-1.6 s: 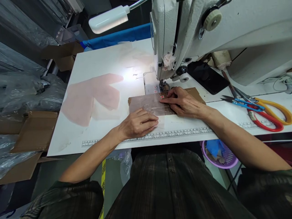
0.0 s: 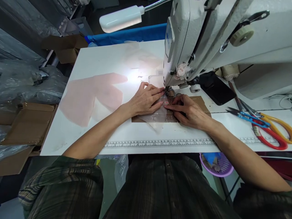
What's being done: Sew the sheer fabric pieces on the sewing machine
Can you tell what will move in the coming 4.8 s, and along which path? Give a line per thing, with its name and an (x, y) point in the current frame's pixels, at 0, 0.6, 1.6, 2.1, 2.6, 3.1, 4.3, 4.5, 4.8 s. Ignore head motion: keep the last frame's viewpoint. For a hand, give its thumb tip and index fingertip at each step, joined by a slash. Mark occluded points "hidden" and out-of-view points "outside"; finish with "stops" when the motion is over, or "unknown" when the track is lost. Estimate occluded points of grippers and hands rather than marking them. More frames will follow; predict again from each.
sheer pink fabric piece: (155, 114) (156, 114) (159, 99) (159, 98) (162, 97) (160, 96) (160, 94) stops
left hand: (162, 103)/(166, 95) (163, 104)/(166, 97) (164, 112)/(163, 111) (165, 111)/(164, 109) (162, 114)/(159, 115) (162, 112)/(165, 109) (162, 118)/(162, 117) (161, 118)/(163, 115) (160, 117)/(164, 112)
right hand: (175, 111)/(163, 109) (174, 112)/(164, 110) (174, 111)/(165, 105) (173, 110)/(165, 104) (179, 106)/(170, 101) (180, 100)/(173, 98) (176, 108)/(165, 105) (176, 108)/(166, 103) (174, 107)/(165, 100)

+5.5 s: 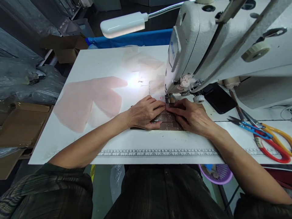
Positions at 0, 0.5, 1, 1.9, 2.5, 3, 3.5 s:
sheer pink fabric piece: (159, 94) (158, 90) (156, 86) (145, 71) (139, 64) stops
left hand: (161, 121)/(165, 111) (161, 119)/(165, 105) (162, 116)/(164, 102) unknown
right hand: (176, 116)/(166, 110) (178, 113)/(169, 106) (182, 98)/(182, 105) (181, 107)/(179, 102) (181, 108)/(176, 102) stops

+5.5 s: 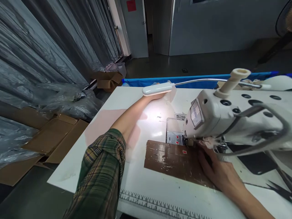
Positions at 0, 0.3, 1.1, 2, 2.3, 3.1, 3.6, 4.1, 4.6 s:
sheer pink fabric piece: hidden hidden (114, 127) (111, 145) (180, 207) (170, 165) (173, 164) (180, 162) (171, 161)
left hand: (166, 93)/(164, 91) (151, 101)/(149, 101) (122, 108)/(120, 103) (129, 135)/(132, 137) outside (162, 141)/(155, 140) (161, 139)/(158, 132) (162, 158)/(176, 155) (165, 154)/(167, 148)
right hand: (201, 155)/(195, 146) (200, 152)/(193, 144) (200, 153)/(194, 144) (198, 163)/(191, 156) outside/(175, 179) (193, 152)/(198, 157) (197, 147)/(205, 155) (196, 156)/(202, 155) (170, 151)/(172, 151)

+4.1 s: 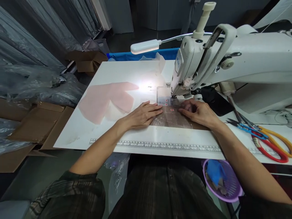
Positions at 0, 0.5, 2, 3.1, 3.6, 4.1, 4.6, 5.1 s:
sheer pink fabric piece: (168, 119) (160, 114) (158, 117) (160, 119) (162, 118) (163, 118) (165, 116) (165, 109)
left hand: (153, 116)/(164, 113) (154, 103)/(156, 106) (153, 111)/(150, 99) (165, 112)/(165, 106) (168, 110)/(170, 102) (168, 110)/(171, 103) (170, 110)/(169, 107) (168, 117)/(170, 111)
right hand: (179, 110)/(184, 110) (158, 104)/(160, 106) (174, 115)/(165, 113) (175, 120)/(167, 119) (177, 117)/(169, 114) (177, 117)/(169, 115) (178, 117)/(170, 115) (178, 115)/(169, 111)

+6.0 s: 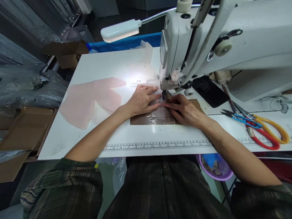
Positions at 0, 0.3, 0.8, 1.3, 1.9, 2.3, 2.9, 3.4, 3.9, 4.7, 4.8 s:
sheer pink fabric piece: (154, 97) (155, 96) (155, 101) (155, 100) (155, 99) (156, 99) (154, 96) (153, 93) (152, 89) (149, 85) (149, 85)
left hand: (160, 104)/(161, 97) (159, 112)/(160, 110) (158, 113)/(157, 114) (160, 117)/(160, 113) (161, 116)/(161, 117) (161, 122)/(160, 120) (159, 121)/(161, 116) (160, 119)/(163, 110) (159, 115)/(163, 105) (160, 113)/(162, 99) (160, 113)/(162, 99)
right hand: (171, 111)/(162, 106) (174, 106)/(166, 102) (164, 121)/(162, 115) (166, 116)/(162, 116) (170, 109)/(163, 103) (170, 111)/(162, 108) (169, 109)/(163, 104) (170, 111)/(163, 104) (170, 110)/(162, 104) (178, 95)/(176, 101) (177, 96)/(174, 99)

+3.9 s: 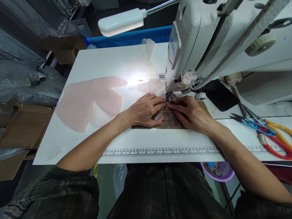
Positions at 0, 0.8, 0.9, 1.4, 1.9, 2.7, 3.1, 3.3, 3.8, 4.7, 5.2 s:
sheer pink fabric piece: (155, 89) (152, 85) (151, 85) (149, 83) (146, 74) (142, 62) (147, 70) stops
sheer pink fabric piece: hidden hidden hidden hidden hidden hidden hidden hidden (85, 108) (91, 117) (157, 148)
left hand: (163, 118)/(167, 107) (163, 116)/(165, 101) (163, 116)/(165, 100) (162, 108)/(164, 95) unknown
right hand: (175, 113)/(166, 107) (184, 97)/(180, 103) (183, 98)/(179, 101) (183, 104)/(179, 101) (182, 106)/(177, 103) (182, 105)/(178, 102) (181, 106)/(176, 102) (181, 106)/(176, 102) (181, 107)/(177, 100) (176, 114)/(173, 111) (155, 142)/(152, 138)

